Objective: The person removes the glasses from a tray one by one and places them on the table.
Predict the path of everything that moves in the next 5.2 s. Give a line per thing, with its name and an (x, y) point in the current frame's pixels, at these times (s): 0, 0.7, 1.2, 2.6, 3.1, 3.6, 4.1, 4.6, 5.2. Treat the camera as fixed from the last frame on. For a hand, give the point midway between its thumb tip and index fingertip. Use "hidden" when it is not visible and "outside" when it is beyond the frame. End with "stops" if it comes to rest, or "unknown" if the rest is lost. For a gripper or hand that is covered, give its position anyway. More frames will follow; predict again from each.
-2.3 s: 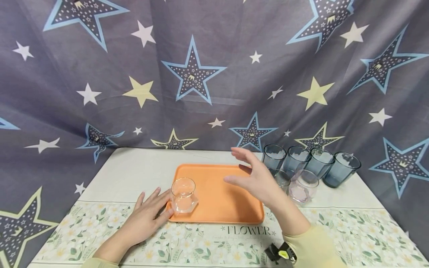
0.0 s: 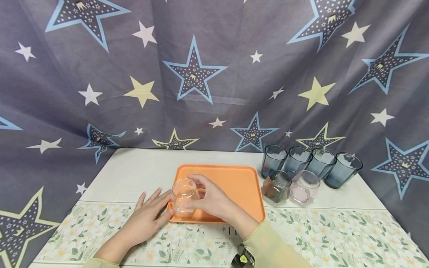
clear faceted glass: (184, 196) (184, 195) (184, 195) (206, 180) (233, 173) (263, 162) (290, 157) (318, 158) (339, 165)
right hand: (181, 189) (181, 190) (181, 189) (201, 175) (229, 167) (260, 157) (289, 150) (317, 151) (337, 157)

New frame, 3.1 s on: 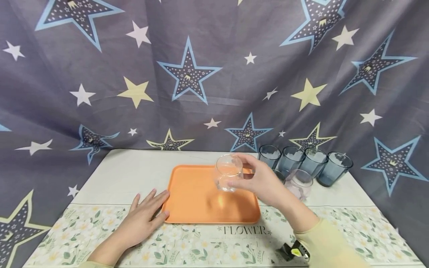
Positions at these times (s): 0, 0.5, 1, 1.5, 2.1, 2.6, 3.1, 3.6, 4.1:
clear faceted glass: (228, 173) (258, 162) (284, 156) (310, 157) (331, 164) (333, 171) (331, 181) (326, 187) (324, 188)
right hand: (224, 167) (255, 157) (283, 150) (309, 151) (328, 156) (330, 165) (329, 175) (325, 179) (325, 182)

